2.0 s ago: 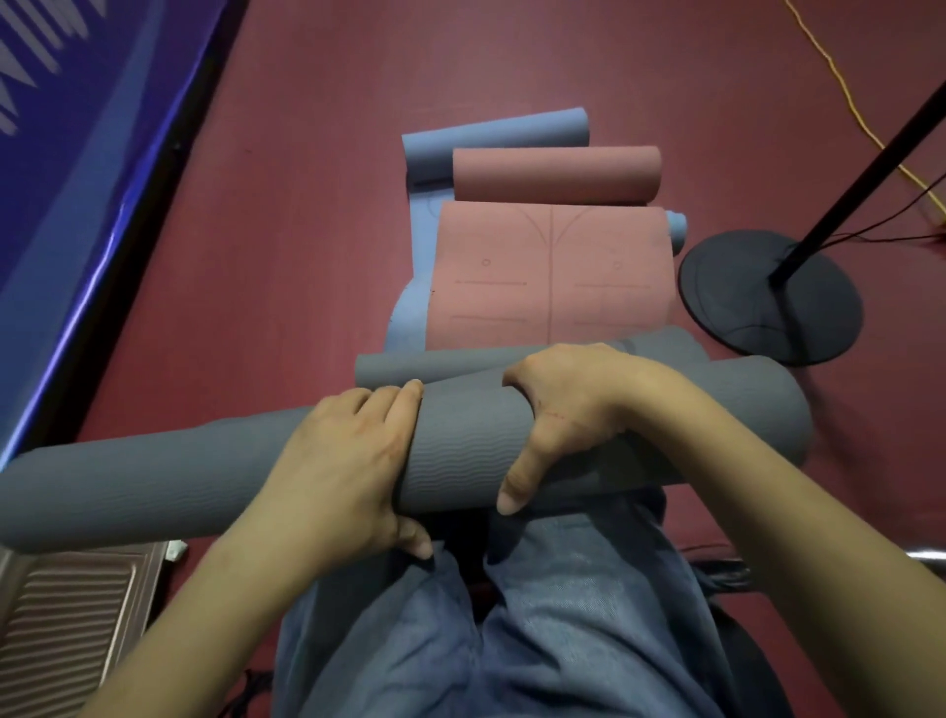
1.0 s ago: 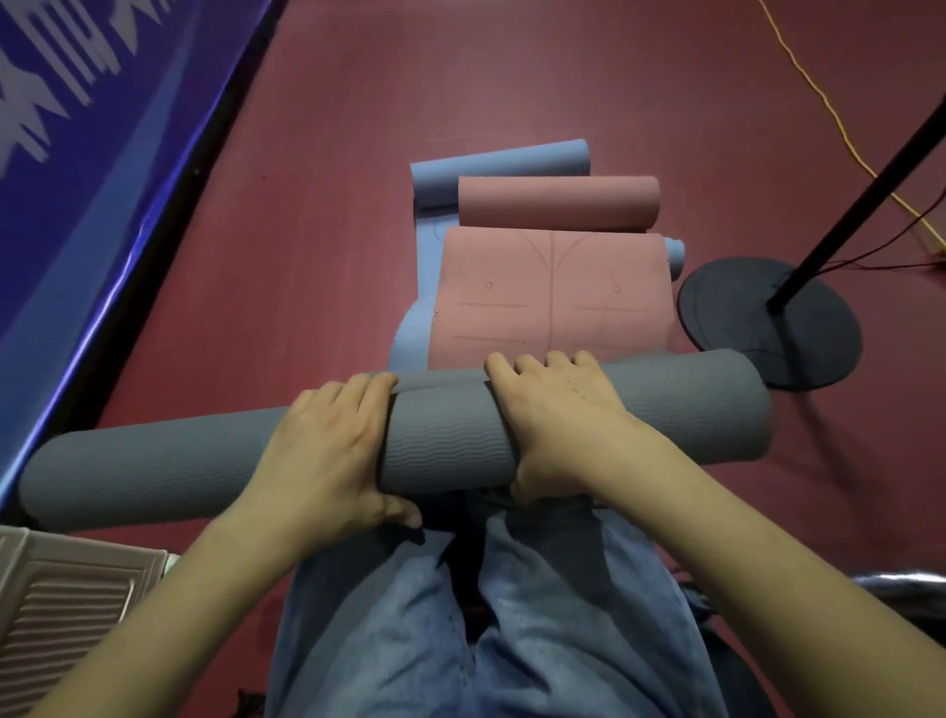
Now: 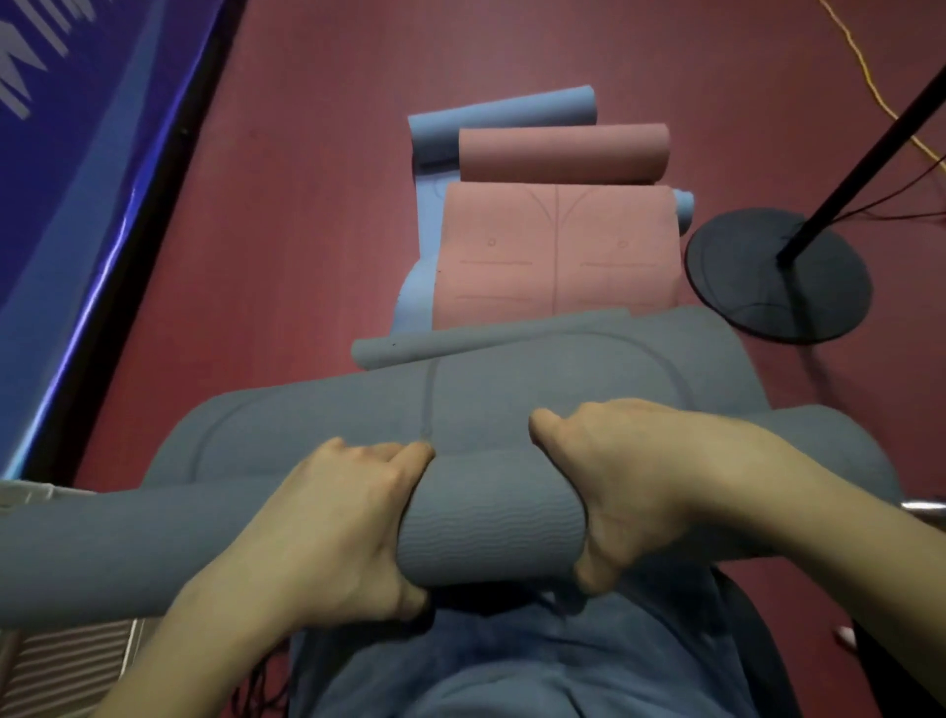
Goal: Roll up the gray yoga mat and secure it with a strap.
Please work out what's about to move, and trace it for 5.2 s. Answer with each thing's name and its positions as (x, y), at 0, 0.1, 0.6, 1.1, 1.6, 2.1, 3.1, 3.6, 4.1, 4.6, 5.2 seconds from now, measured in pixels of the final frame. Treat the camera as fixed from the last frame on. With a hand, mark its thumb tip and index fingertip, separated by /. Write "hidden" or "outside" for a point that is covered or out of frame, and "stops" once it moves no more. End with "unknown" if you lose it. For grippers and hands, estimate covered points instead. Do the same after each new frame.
gray yoga mat: (466, 511) (463, 506) (454, 468) (451, 445) (449, 419) (451, 401) (453, 381) (456, 410) (465, 475) (453, 447) (441, 421)
left hand: (429, 603)/(423, 497) (431, 598)/(423, 491) (434, 568)/(444, 441) (439, 577)/(410, 418) (433, 500)/(428, 401) (436, 467)/(426, 355) (451, 455)/(430, 350) (455, 494)/(426, 388) (467, 568)/(448, 458) (460, 519)/(465, 393) (458, 448)/(425, 357)
right hand: (573, 583)/(559, 456) (563, 576)/(555, 452) (569, 534)/(537, 433) (539, 514)/(505, 395) (520, 476)/(491, 370) (525, 461)/(490, 351) (505, 441)/(485, 343) (522, 472)/(491, 367) (537, 551)/(481, 426) (511, 488)/(502, 396) (486, 401)/(488, 358)

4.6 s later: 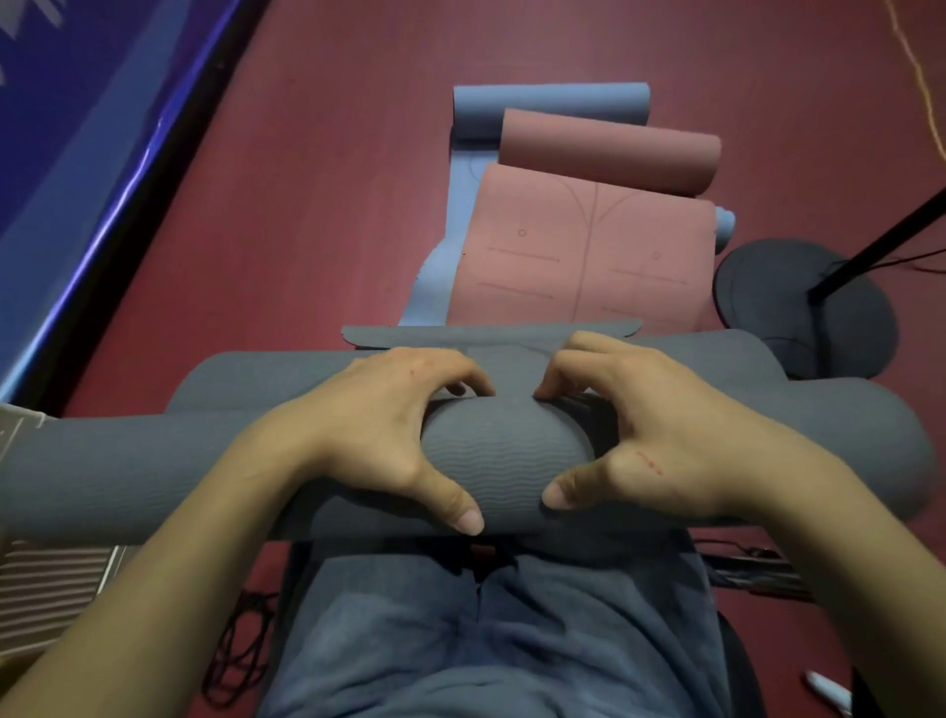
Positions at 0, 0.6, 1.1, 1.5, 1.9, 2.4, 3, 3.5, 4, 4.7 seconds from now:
gray yoga mat: (480, 452) (470, 421) (474, 415) (485, 444) (482, 452) (487, 418) (483, 398) (497, 405) (488, 469) (486, 405)
left hand: (481, 531)/(495, 394) (490, 456)/(459, 349) (470, 518)/(448, 376) (472, 536)/(447, 419) (461, 547)/(477, 416) (461, 456)/(483, 331) (467, 497)/(458, 335) (455, 493)/(432, 377) (460, 559)/(437, 456) (458, 400)/(462, 332)
right hand: (540, 507)/(538, 405) (527, 411)/(524, 360) (513, 476)/(549, 366) (517, 469)/(549, 386) (515, 472)/(548, 399) (507, 399)/(571, 379) (526, 490)/(551, 353) (542, 474)/(558, 346) (562, 521)/(560, 392) (549, 348)/(551, 343)

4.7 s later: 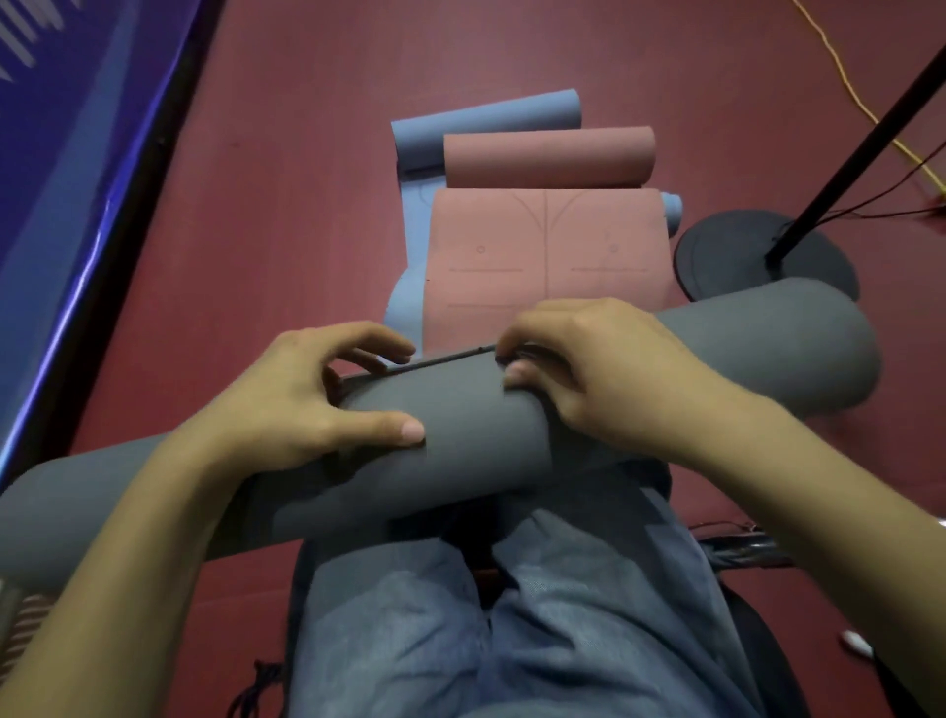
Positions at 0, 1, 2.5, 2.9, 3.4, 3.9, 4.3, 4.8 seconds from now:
gray yoga mat: (451, 434) (454, 402) (446, 449) (453, 433) (470, 407) (472, 441) (491, 535) (482, 485)
left hand: (419, 435)/(417, 364) (444, 506)/(406, 382) (422, 506)/(374, 410) (445, 582)/(378, 393) (438, 517)/(414, 354) (407, 569)/(415, 409) (414, 699)/(432, 532) (405, 590)/(428, 431)
right hand: (499, 366)/(506, 359) (510, 480)/(495, 353) (502, 487)/(497, 379) (485, 426)/(506, 365) (595, 481)/(568, 317) (602, 526)/(583, 368) (657, 605)/(582, 447) (620, 497)/(573, 391)

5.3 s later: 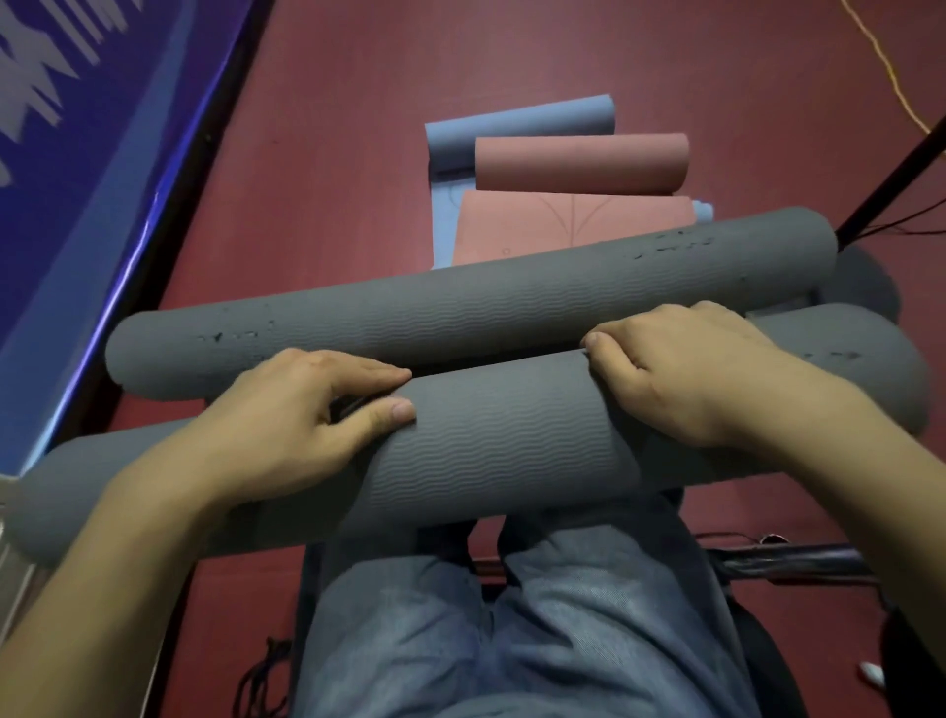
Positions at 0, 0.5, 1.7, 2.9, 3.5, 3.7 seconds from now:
gray yoga mat: (480, 426) (479, 407) (478, 430) (481, 523) (468, 458) (473, 460)
left hand: (414, 402)/(418, 366) (453, 540)/(414, 341) (427, 467)/(408, 368) (424, 636)/(453, 481) (404, 464)/(379, 359) (403, 469)/(425, 349)
right hand: (595, 326)/(620, 370) (538, 307)/(591, 354) (563, 373)/(597, 374) (540, 378)/(608, 408) (553, 575)/(644, 629) (499, 567)/(510, 539)

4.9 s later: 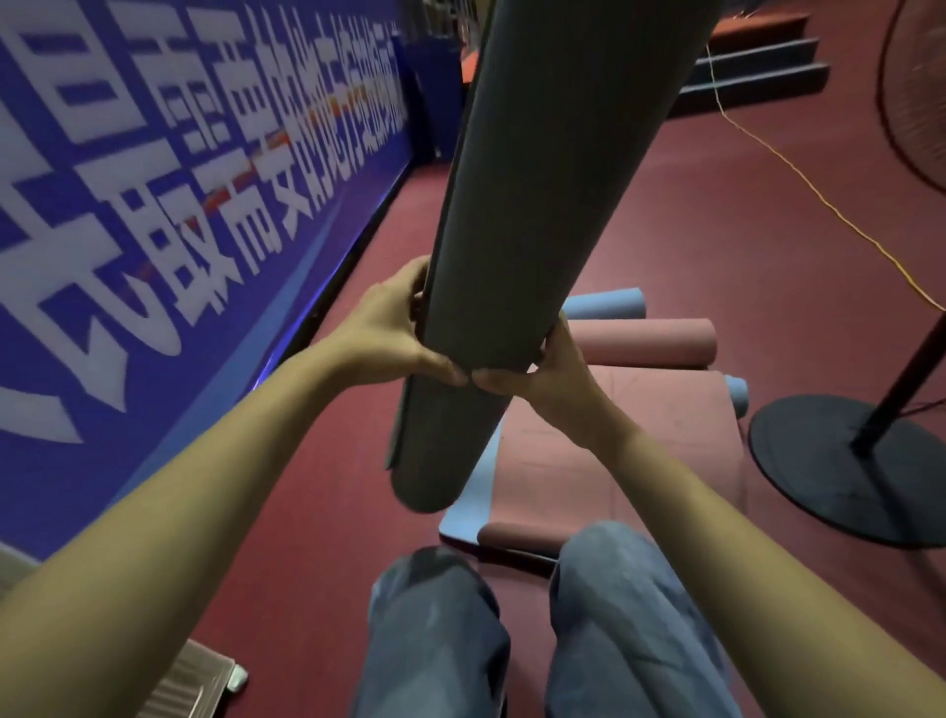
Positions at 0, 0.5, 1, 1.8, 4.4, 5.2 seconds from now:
gray yoga mat: (510, 252) (445, 509) (440, 550) (397, 567) (178, 616) (322, 574)
black cord strap: hidden hidden hidden hidden outside (256, 654)
left hand: (461, 382)/(460, 270) (451, 590)/(415, 521) (431, 618)/(395, 549) (427, 640)/(376, 531) outside (324, 667)/(327, 608)
right hand: (479, 386)/(516, 314) (482, 606)/(480, 486) (463, 609)/(469, 494) (368, 634)/(334, 513) (124, 686)/(116, 598) (323, 633)/(295, 518)

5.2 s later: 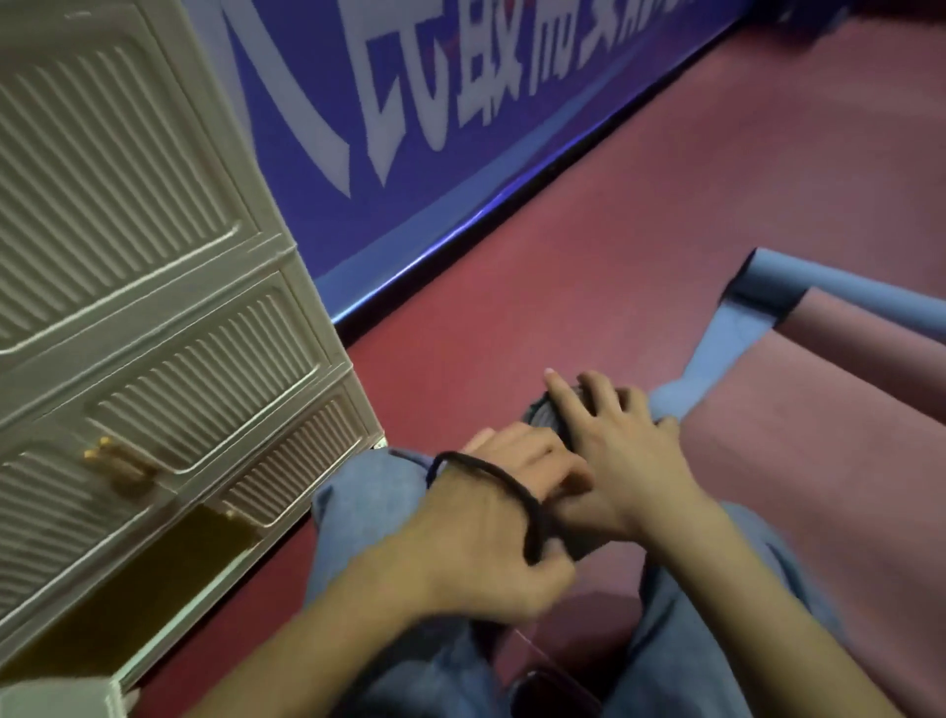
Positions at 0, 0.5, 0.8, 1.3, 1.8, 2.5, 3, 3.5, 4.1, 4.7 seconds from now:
gray yoga mat: (559, 437) (605, 468) (651, 482) (613, 520) (591, 489) (592, 502) (593, 563) (564, 521) (560, 511) (592, 504)
black cord strap: (495, 481) (522, 480) (569, 510) (626, 452) (598, 463) (609, 421) (613, 460) (588, 434) (605, 441) (550, 428)
left hand: (563, 546)/(584, 488) (516, 564)/(601, 429) (560, 602)/(661, 468) (560, 588)/(600, 530) (567, 548)/(576, 476) (554, 513)/(560, 514) (559, 469)/(554, 448) (576, 458)/(558, 444) (537, 418)/(539, 429) (536, 467)/(539, 465)
right hand: (539, 495)/(552, 362) (628, 490)/(666, 507) (565, 556)/(576, 599) (706, 445)/(718, 484) (634, 540)/(651, 575) (660, 459)/(648, 485) (642, 470)/(664, 501) (609, 442)/(625, 476) (603, 450)/(617, 481) (633, 462)/(642, 493)

